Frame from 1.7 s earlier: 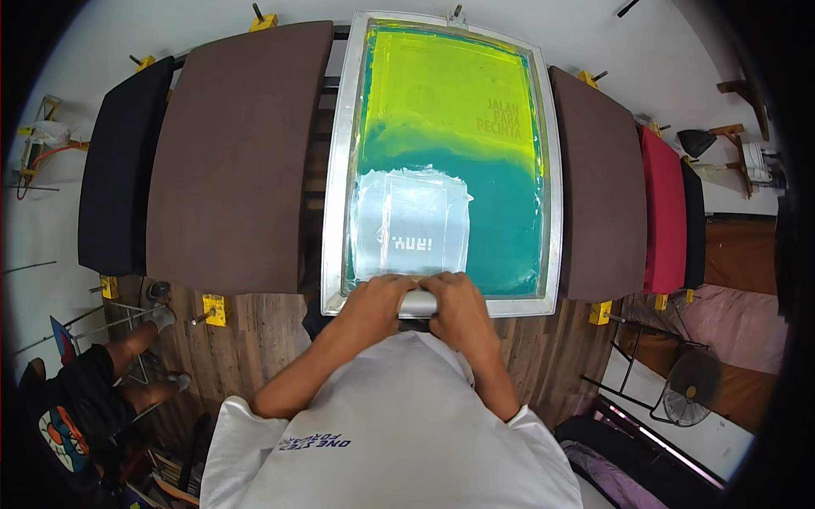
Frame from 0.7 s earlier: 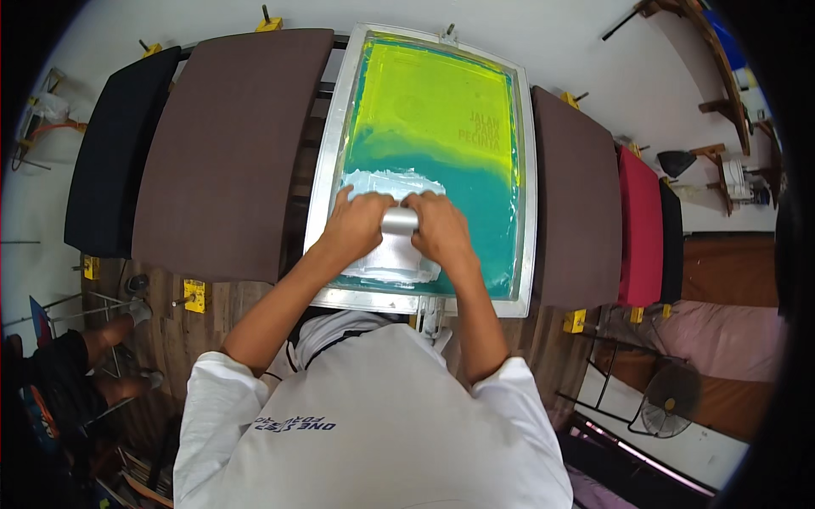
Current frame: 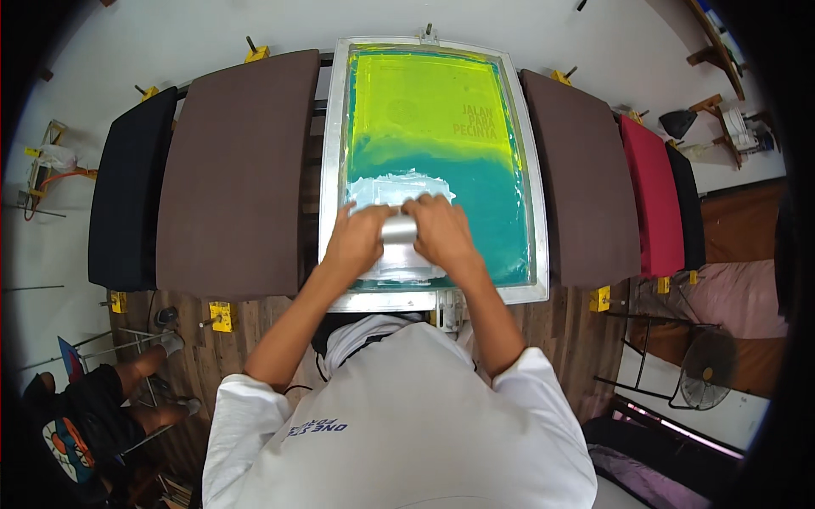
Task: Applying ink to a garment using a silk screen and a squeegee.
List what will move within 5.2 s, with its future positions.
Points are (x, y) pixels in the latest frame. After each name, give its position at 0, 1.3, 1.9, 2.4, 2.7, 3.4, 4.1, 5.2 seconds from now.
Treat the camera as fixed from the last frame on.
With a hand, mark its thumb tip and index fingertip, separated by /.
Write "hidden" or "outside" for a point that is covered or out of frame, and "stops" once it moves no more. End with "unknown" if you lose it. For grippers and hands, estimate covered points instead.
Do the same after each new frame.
metal-handled squeegee: (399, 230) (404, 267) (399, 226) (410, 237) (414, 234) (397, 241) (395, 211) (398, 239)
left hand: (372, 236)/(393, 214) (374, 287)/(398, 256) (374, 241)/(393, 216) (385, 243)/(402, 226) (389, 238)/(404, 223) (370, 261)/(390, 232) (371, 212)/(394, 196) (375, 247)/(396, 232)
right hand: (420, 232)/(407, 215) (425, 281)/(410, 261) (420, 239)/(409, 219) (433, 244)/(417, 226) (436, 244)/(421, 221) (420, 260)/(403, 235) (415, 214)/(407, 200) (424, 251)/(409, 234)

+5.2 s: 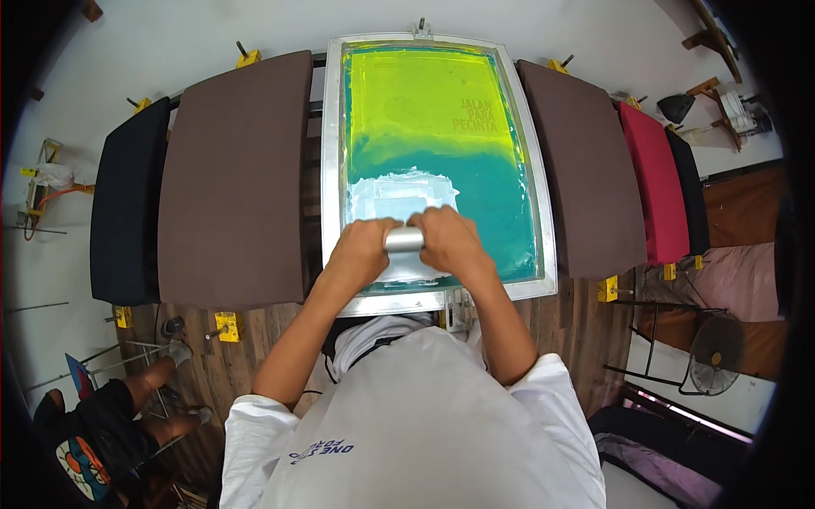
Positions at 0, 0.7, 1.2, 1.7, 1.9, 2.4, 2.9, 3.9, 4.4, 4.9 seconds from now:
metal-handled squeegee: (404, 239) (393, 221) (389, 211) (394, 243) (401, 257) (411, 273) (406, 282) (410, 285) stops
left hand: (380, 248)/(401, 233) (375, 229)/(394, 206) (371, 217)/(388, 200) (374, 252)/(393, 236) (379, 267)/(397, 250) (391, 286)/(395, 263) (387, 303)/(395, 275) (383, 301)/(397, 275) stops
right hand: (430, 250)/(415, 233) (418, 225)/(406, 208) (414, 219)/(403, 202) (415, 251)/(406, 233) (419, 267)/(410, 249) (458, 309)/(471, 291) (456, 316)/(439, 326) (461, 313)/(442, 329) (465, 307)/(445, 323) (467, 302)/(447, 317)

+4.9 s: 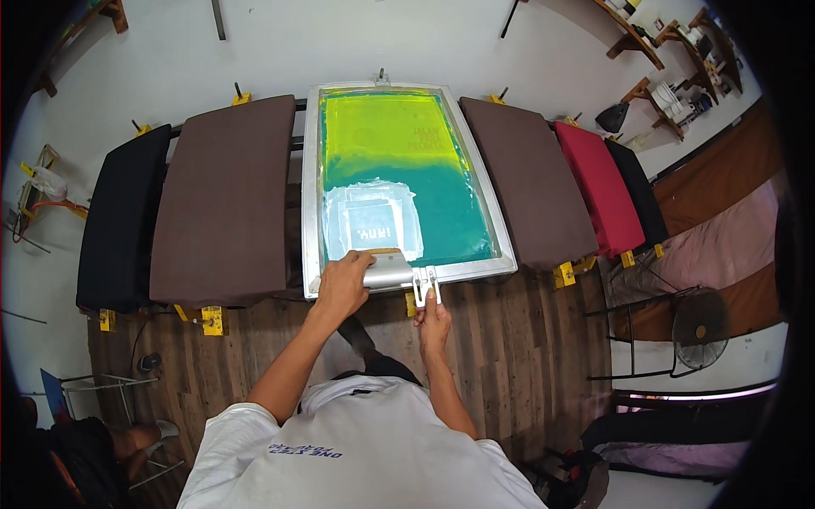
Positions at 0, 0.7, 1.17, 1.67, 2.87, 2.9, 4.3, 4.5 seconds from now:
right hand: (433, 291)/(417, 310) (430, 293)/(415, 313) (426, 297)/(415, 317) (424, 305)/(415, 320) (424, 311)/(423, 332) (425, 311)/(424, 332) (397, 277)/(384, 254) (396, 261)/(384, 250)

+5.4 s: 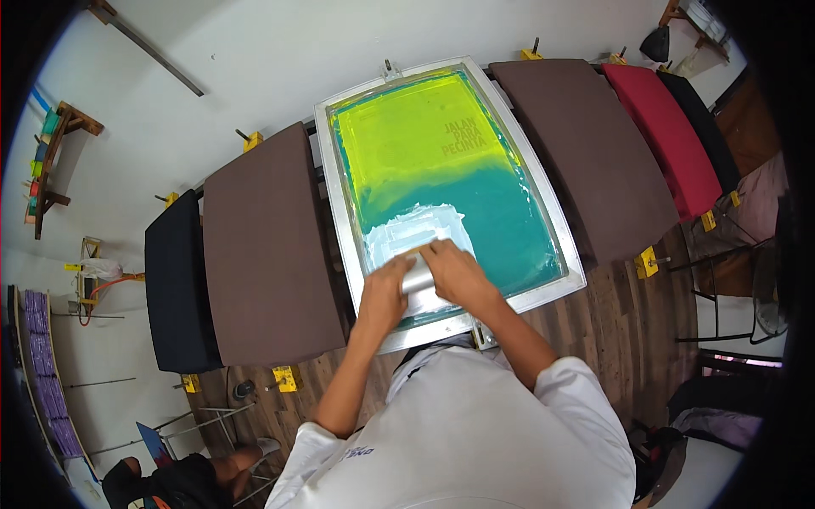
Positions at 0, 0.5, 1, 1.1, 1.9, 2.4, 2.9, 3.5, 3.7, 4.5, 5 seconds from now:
metal-handled squeegee: (418, 271) (419, 281) (424, 318) (421, 305) (420, 287) (412, 269) (421, 300) (430, 323) (413, 262) (415, 250) (431, 284)
left hand: (400, 291)/(413, 263) (403, 297)/(415, 268) (408, 335)/(421, 301) (405, 318)/(417, 287) (402, 309)/(415, 279) (394, 284)/(408, 256) (400, 313)/(414, 283) (409, 331)/(421, 301) (396, 277)/(407, 252) (397, 261)/(409, 240) (410, 295)/(421, 275)
right hand: (439, 276)/(427, 261) (440, 285)/(427, 268) (448, 321)/(434, 303) (440, 301)/(431, 291) (443, 294)/(433, 281) (429, 267)/(424, 259) (442, 296)/(432, 287) (452, 318)/(437, 302) (435, 263)/(424, 250) (434, 254)/(425, 237) (449, 288)/(437, 269)

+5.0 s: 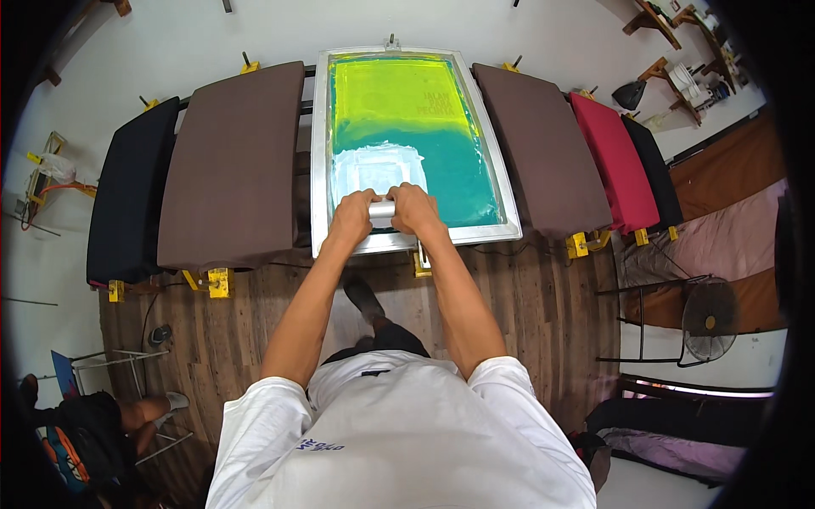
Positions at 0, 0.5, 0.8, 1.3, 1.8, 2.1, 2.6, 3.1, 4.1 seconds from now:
metal-handled squeegee: (382, 210) (383, 220) (376, 181) (384, 241) (379, 199) (389, 235) (380, 168) (383, 182) (389, 210)
left hand: (361, 215)/(375, 199) (364, 227)/(375, 213) (364, 198)/(371, 186) (365, 244)/(380, 224) (361, 204)/(375, 184) (370, 238)/(382, 223) (361, 175)/(374, 164) (363, 190)/(376, 175) (370, 222)/(381, 209)
right hand: (398, 217)/(390, 200) (404, 223)/(393, 210) (399, 192)/(391, 182) (403, 244)/(393, 224) (398, 198)/(388, 182) (407, 237)/(395, 220) (398, 173)/(386, 165) (399, 189)/(388, 174) (405, 221)/(395, 204)

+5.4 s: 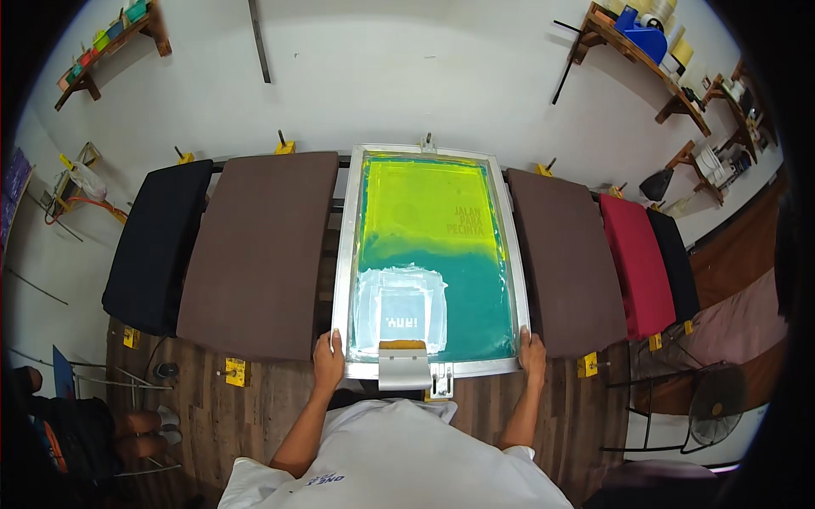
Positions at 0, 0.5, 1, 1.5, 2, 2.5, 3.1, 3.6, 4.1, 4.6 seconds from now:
metal-handled squeegee: (404, 364) (398, 367) (399, 368) (404, 368) (406, 368) (378, 358) (240, 344) (225, 347) stops
aluminium silk screen frame with green and yellow mesh: (432, 258) (429, 258) (429, 257) (430, 257) (429, 255) (405, 232) (274, 236) (260, 243) stops
left hand: (335, 332)/(333, 333) (324, 331)/(329, 339) (331, 335)/(332, 340) (335, 335)/(334, 338) (330, 327)/(335, 340) (287, 319)/(298, 322) (183, 308)/(193, 307) (175, 311)/(184, 310) stops
right hand: (525, 327)/(530, 335) (530, 326)/(524, 335) (527, 330)/(522, 335) (538, 319)/(527, 331) (540, 318)/(530, 335) (530, 317)/(519, 332) (391, 317)/(393, 327) (372, 326)/(377, 323) (364, 334)/(369, 333) (360, 336)/(359, 341)

